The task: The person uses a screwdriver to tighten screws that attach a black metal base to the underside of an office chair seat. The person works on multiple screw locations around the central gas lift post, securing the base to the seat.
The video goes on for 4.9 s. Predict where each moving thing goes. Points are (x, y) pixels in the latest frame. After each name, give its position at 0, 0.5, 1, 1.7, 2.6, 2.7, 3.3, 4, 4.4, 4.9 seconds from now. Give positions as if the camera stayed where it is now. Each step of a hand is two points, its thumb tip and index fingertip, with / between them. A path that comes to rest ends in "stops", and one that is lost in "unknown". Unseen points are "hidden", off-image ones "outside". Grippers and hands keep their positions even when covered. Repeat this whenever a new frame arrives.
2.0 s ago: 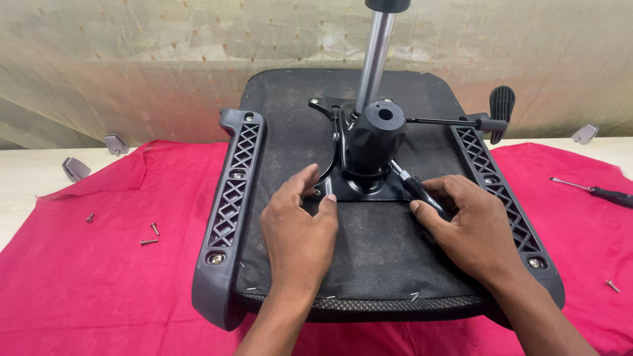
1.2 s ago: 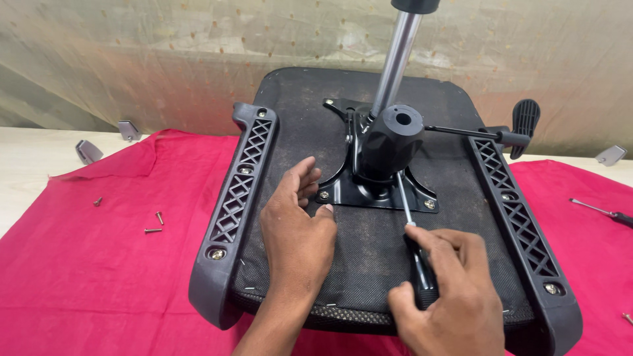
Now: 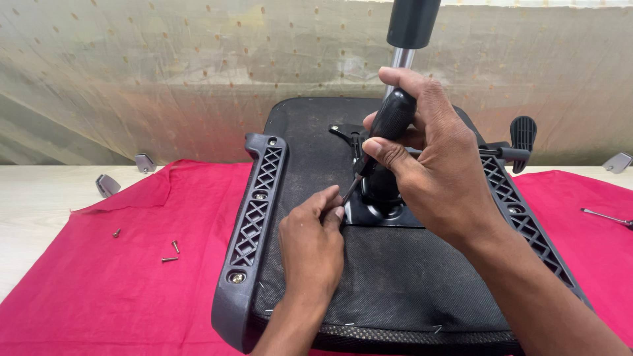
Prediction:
black-handled screwdriver: (374, 146) (363, 147) (354, 144) (352, 143) (352, 142) (351, 147) (349, 148) (350, 146) (349, 144) (343, 147)
left hand: (337, 209)/(334, 184) (335, 206)/(345, 192) (341, 206)/(344, 194) (345, 201)/(347, 191) (346, 209)/(341, 192) (345, 212)/(339, 197) (343, 212)/(340, 198) (342, 213)/(334, 207) stops
right hand: (365, 144)/(380, 74) (358, 141)/(365, 80) (351, 114)/(347, 66) (337, 100)/(341, 66) (344, 102)/(348, 65) (337, 110)/(339, 72) (334, 116)/(344, 83) (354, 104)/(353, 74) (353, 103)/(353, 66) (326, 114)/(334, 71)

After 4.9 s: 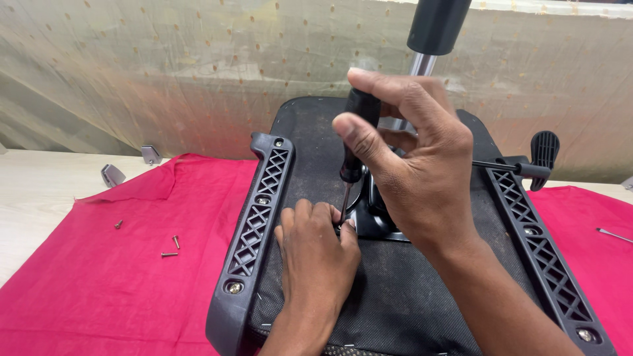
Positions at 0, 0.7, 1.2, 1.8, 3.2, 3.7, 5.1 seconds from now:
black-handled screwdriver: (353, 161) (360, 161) (367, 166) (365, 168) (359, 162) (355, 164) (357, 156)
right hand: (337, 124)/(349, 79) (365, 120)/(370, 80) (363, 123)/(376, 86) (356, 123)/(377, 84) (356, 113)/(359, 84) (342, 122)/(350, 89) (352, 103)/(354, 70)

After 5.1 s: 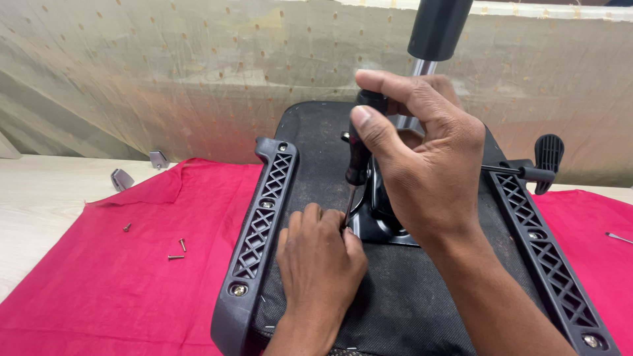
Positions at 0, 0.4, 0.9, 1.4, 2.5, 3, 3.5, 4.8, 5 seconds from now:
right hand: (354, 109)/(356, 77) (357, 109)/(357, 73) (358, 109)/(354, 85) (349, 107)/(359, 78) (383, 110)/(387, 74) (373, 105)/(369, 85) (348, 118)/(359, 83) (359, 117)/(368, 89) (378, 111)/(375, 79)

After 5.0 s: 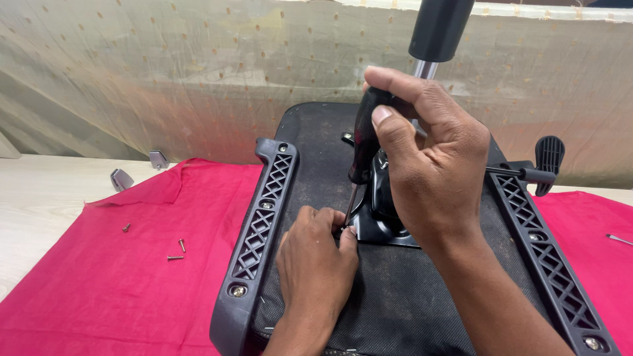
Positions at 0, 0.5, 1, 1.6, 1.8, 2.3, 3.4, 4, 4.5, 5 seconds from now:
left hand: (352, 231)/(342, 224) (345, 234)/(344, 211) (341, 239)/(348, 210) (341, 238)/(346, 210) (344, 236)/(347, 208) (347, 235)/(351, 203) (348, 230)/(349, 203) (348, 235)/(349, 210) (352, 235)/(351, 209) (355, 240)/(350, 216)
right hand: (377, 113)/(374, 80) (363, 106)/(358, 87) (344, 115)/(355, 84) (365, 114)/(371, 83) (352, 121)/(364, 85) (354, 109)/(356, 81) (334, 128)/(343, 84) (368, 112)/(363, 77) (386, 108)/(373, 76) (386, 100)/(378, 80)

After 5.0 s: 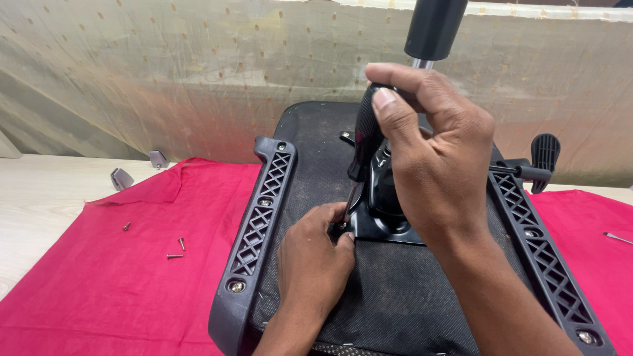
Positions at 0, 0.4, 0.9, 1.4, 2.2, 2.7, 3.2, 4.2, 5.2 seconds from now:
black-handled screwdriver: (362, 157) (364, 159) (362, 160) (357, 161) (358, 163) (357, 161) (355, 155) stops
left hand: (352, 237)/(347, 213) (350, 239)/(346, 211) (351, 236)/(347, 206) (351, 237)/(345, 208) (343, 228)/(344, 209) (349, 227)/(344, 213) (350, 228)/(341, 224) (352, 226)/(337, 221) (342, 228)/(339, 215)
right hand: (379, 98)/(371, 78) (379, 102)/(372, 77) (363, 112)/(369, 81) (352, 114)/(360, 82) (343, 121)/(361, 76) (350, 115)/(362, 73) (356, 105)/(363, 70) (332, 108)/(345, 72) (360, 105)/(362, 68)

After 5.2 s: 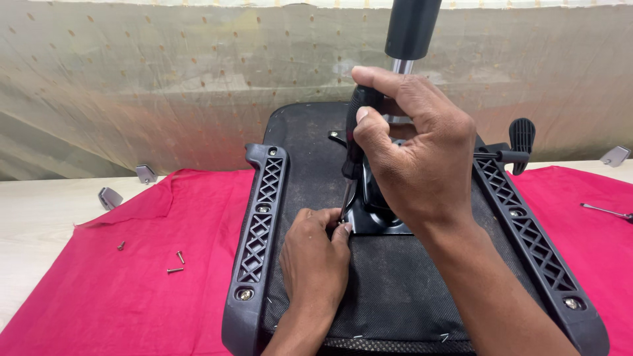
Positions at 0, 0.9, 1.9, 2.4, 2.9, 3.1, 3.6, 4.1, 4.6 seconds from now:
black-handled screwdriver: (354, 156) (384, 150) (365, 148) (352, 151) (353, 153) (357, 155) (369, 152) (365, 149) (363, 155)
small metal screw: (340, 222) (368, 216) (356, 219) (342, 224) (349, 223) (354, 226) (362, 225) (356, 222) (356, 225)
left hand: (346, 226)/(341, 213) (362, 221)/(354, 212) (362, 226)/(351, 223) (357, 233)/(344, 224) (360, 226)/(345, 227) (362, 230)/(344, 226) (366, 229)/(347, 227) (358, 228)/(352, 221) (363, 229)/(344, 228)
right hand: (359, 111)/(357, 76) (366, 117)/(365, 77) (351, 106)/(356, 72) (354, 112)/(355, 67) (352, 115)/(351, 77) (338, 114)/(342, 71) (362, 105)/(357, 74) (362, 103)/(354, 75) (341, 118)/(348, 82)

